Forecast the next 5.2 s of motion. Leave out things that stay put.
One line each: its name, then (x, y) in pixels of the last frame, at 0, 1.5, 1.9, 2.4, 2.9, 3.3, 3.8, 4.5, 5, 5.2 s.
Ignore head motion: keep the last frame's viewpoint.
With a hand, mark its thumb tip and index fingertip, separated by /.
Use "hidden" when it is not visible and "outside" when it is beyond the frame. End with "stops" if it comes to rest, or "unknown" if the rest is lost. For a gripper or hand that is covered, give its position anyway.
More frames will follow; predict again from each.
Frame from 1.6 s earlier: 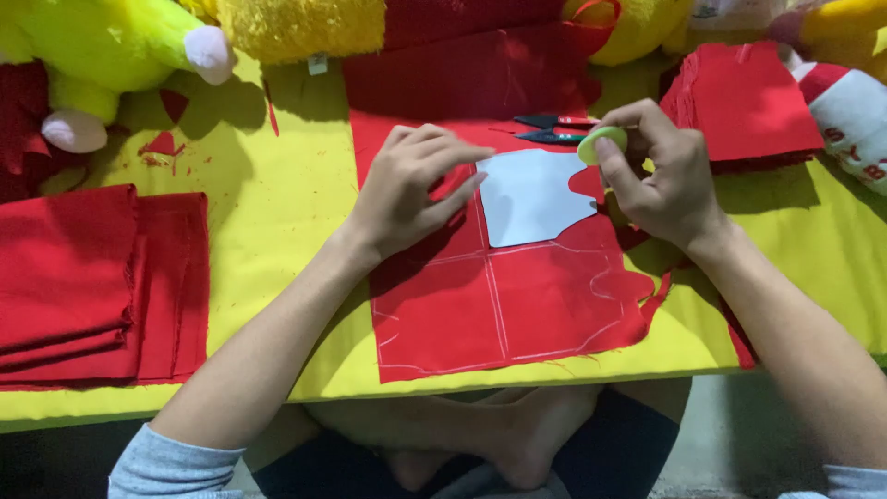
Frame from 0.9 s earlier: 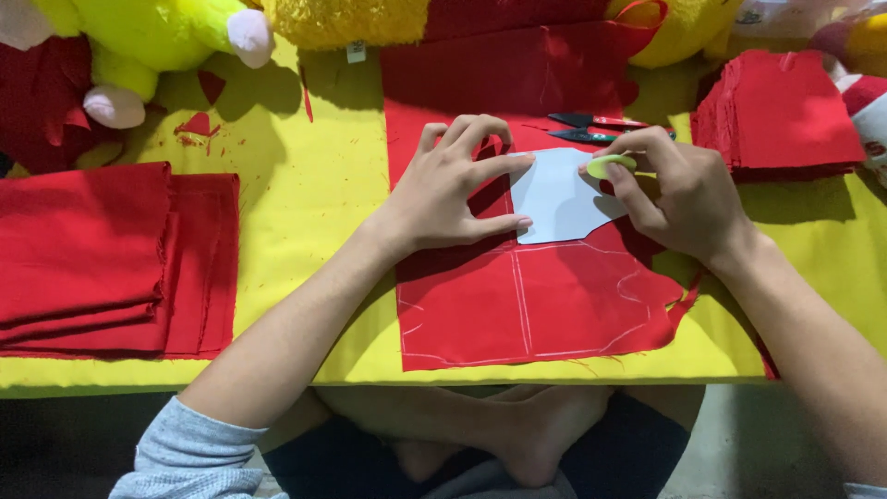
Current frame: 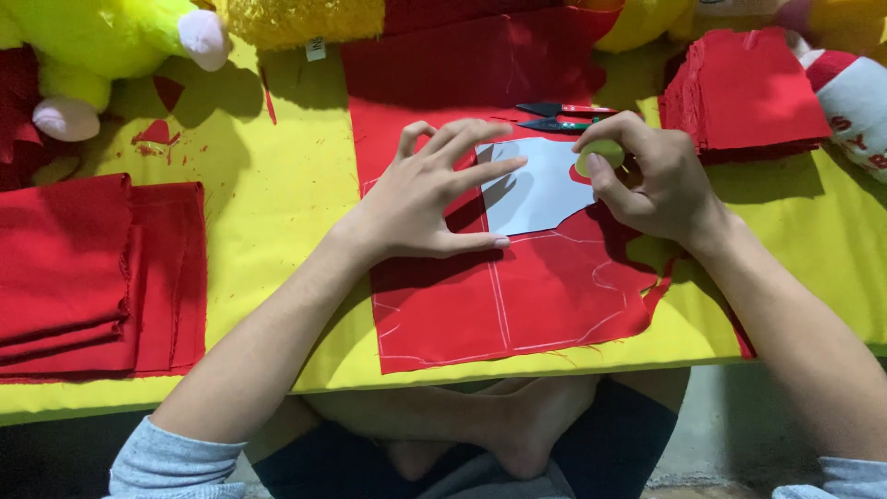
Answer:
pale blue paper pattern template: (534, 186) (556, 149) (524, 179) (532, 183) stops
yellow-green tailor's chalk: (599, 157) (631, 136) (625, 158) (575, 186) (572, 181) (580, 175) (583, 178) (610, 144) (599, 152) (599, 171)
left hand: (507, 246)/(526, 165) (511, 192)/(536, 161) (500, 226)/(509, 167) (481, 185)/(504, 153) (504, 213)/(512, 167) (507, 216)/(511, 171) (530, 201)/(533, 158) (532, 219)/(549, 156) (537, 219)/(565, 152) (536, 220)/(561, 163)
right hand: (590, 158)/(585, 149) (641, 117)/(604, 119) (596, 155)/(585, 153) (552, 218)/(543, 185) (542, 220)/(537, 179) (555, 207)/(547, 169) (558, 213)/(553, 174) (610, 150)/(605, 105) (603, 166)/(578, 150) (588, 187)/(576, 175)

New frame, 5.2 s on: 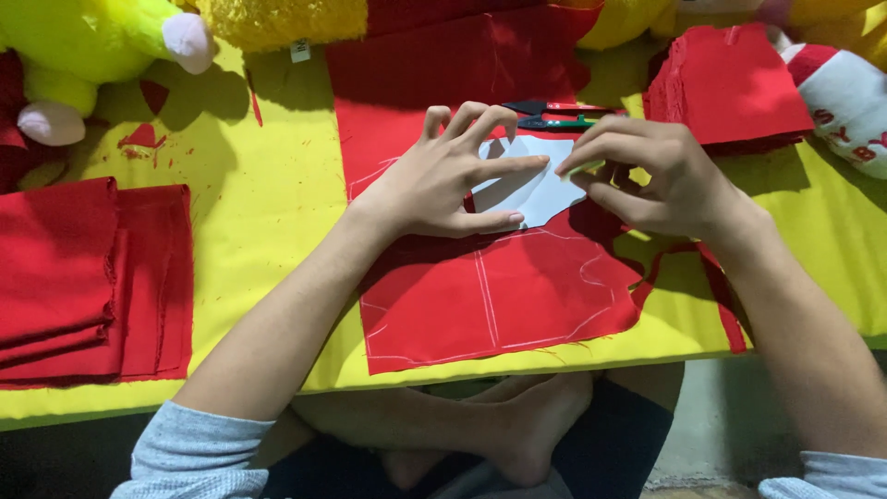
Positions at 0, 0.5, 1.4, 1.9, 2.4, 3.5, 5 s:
yellow-green tailor's chalk: (585, 169) (591, 184) (586, 183) (583, 187) (582, 196) (585, 190) (590, 194)
right hand: (575, 186)/(562, 173) (586, 193)/(561, 178) (584, 193)/(572, 187) (586, 194)/(572, 192) (587, 205)/(571, 195) (583, 199)/(572, 188) (597, 201)/(584, 195)

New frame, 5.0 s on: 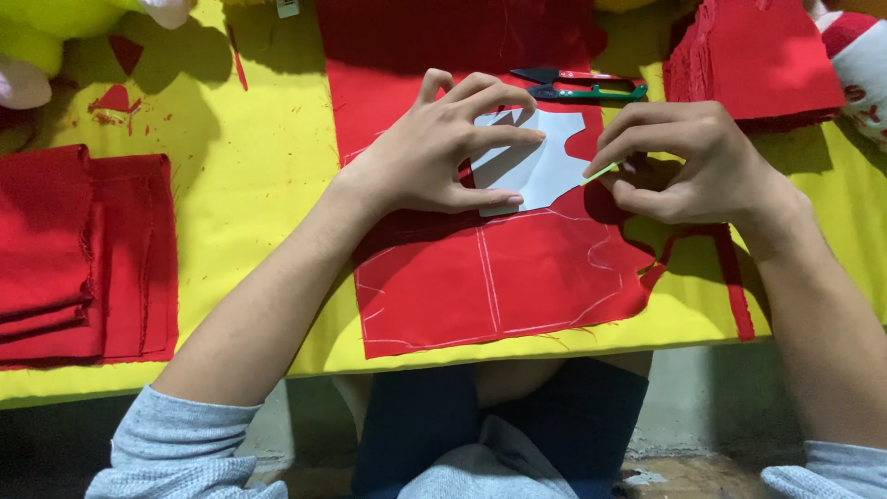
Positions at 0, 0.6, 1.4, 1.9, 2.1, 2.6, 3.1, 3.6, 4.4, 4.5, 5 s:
yellow-green tailor's chalk: (600, 173) (598, 175) (600, 173) (610, 164) (619, 171) (615, 174) (613, 172) (615, 169) (606, 133) (608, 141) (610, 159)
left hand: (522, 205)/(539, 145) (535, 206)/(562, 176) (536, 195)/(558, 174) (532, 193)/(568, 173) (536, 190)/(576, 170) (533, 192)/(582, 164) stops
right hand: (607, 180)/(594, 174) (604, 181)/(590, 175) (607, 178)/(594, 174) (616, 166)/(604, 161) (621, 169)/(609, 172) (618, 175)/(605, 178) (613, 174)/(604, 177) (618, 171)/(603, 176) (593, 135)/(596, 81) (598, 134)/(600, 104) (609, 147)/(612, 133)

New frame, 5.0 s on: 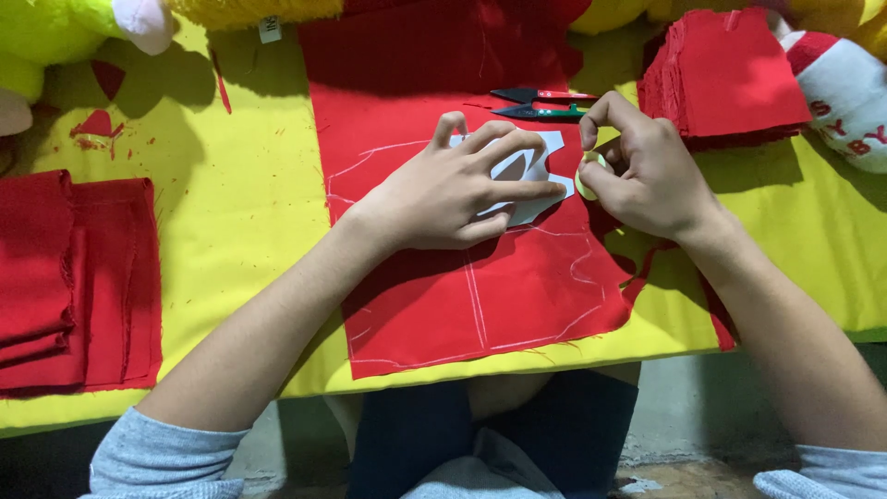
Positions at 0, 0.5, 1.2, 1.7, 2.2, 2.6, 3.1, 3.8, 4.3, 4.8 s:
yellow-green tailor's chalk: (590, 175) (588, 173) (593, 177) (592, 174) (590, 171) (583, 153) (584, 195) (572, 200) (560, 210) (540, 219)
right hand: (589, 163)/(591, 150) (587, 165)/(589, 154) (583, 181)/(586, 174) (590, 173)/(597, 160) (583, 169)/(592, 161) (578, 153)/(590, 114) (595, 212)/(582, 189) (581, 213)/(568, 195) (568, 212)/(556, 203) (547, 221)/(534, 210)

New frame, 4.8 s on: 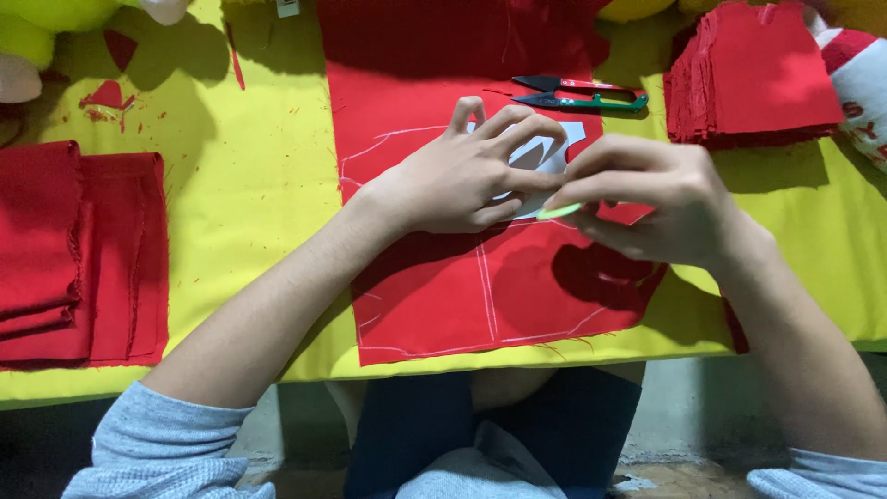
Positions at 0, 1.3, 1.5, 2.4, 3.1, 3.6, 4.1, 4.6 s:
yellow-green tailor's chalk: (559, 211) (579, 203) (568, 214) (559, 210) (539, 218) (492, 232) (498, 230) (583, 197)
left hand: (527, 196)/(565, 184) (543, 205)/(580, 184) (540, 202)/(570, 185) (540, 203)/(576, 182) (533, 195)/(550, 198) (539, 194)/(520, 197) (540, 199)/(532, 199) (538, 204)/(551, 153)
right hand: (565, 214)/(554, 201) (591, 204)/(579, 196) (579, 212)/(566, 207) (570, 223)/(560, 207) (551, 224)/(539, 216) (515, 228)/(495, 228) (512, 236)/(488, 224) (589, 208)/(581, 190)

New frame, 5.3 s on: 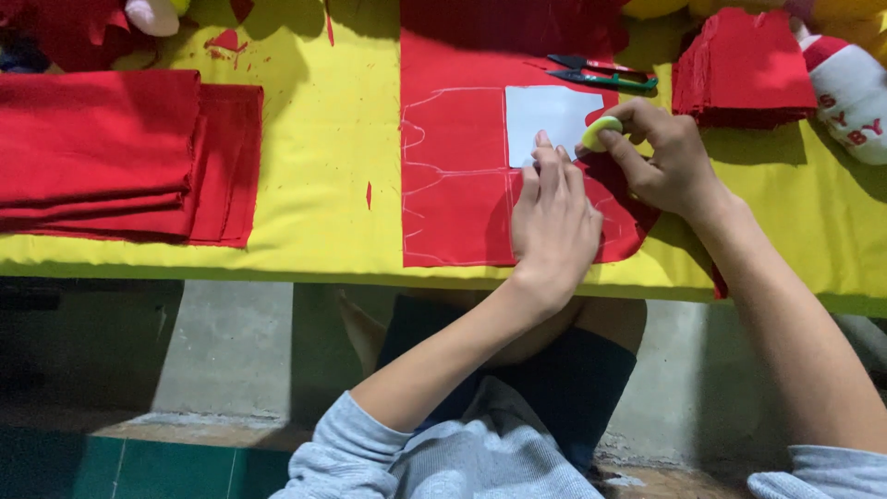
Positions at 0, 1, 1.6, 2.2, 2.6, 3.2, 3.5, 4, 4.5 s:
yellow-green tailor's chalk: (600, 133) (598, 135) (516, 158) (512, 162) (514, 152) (505, 97) (508, 77) (552, 91) (556, 90)
left hand: (587, 200)/(564, 157) (610, 210)/(563, 144) (604, 206)/(561, 177) (603, 206)/(565, 175) (609, 215)/(572, 168) (603, 215)/(567, 171) (604, 214)/(567, 167) (618, 207)/(564, 146) (584, 200)/(557, 136)
right hand: (598, 133)/(599, 126) (603, 140)/(599, 125) (556, 158)/(515, 158) (541, 170)/(513, 165) (545, 154)/(515, 144) (524, 97)/(502, 92) (524, 83)/(504, 64) (555, 93)/(559, 75) (558, 88)/(565, 78)

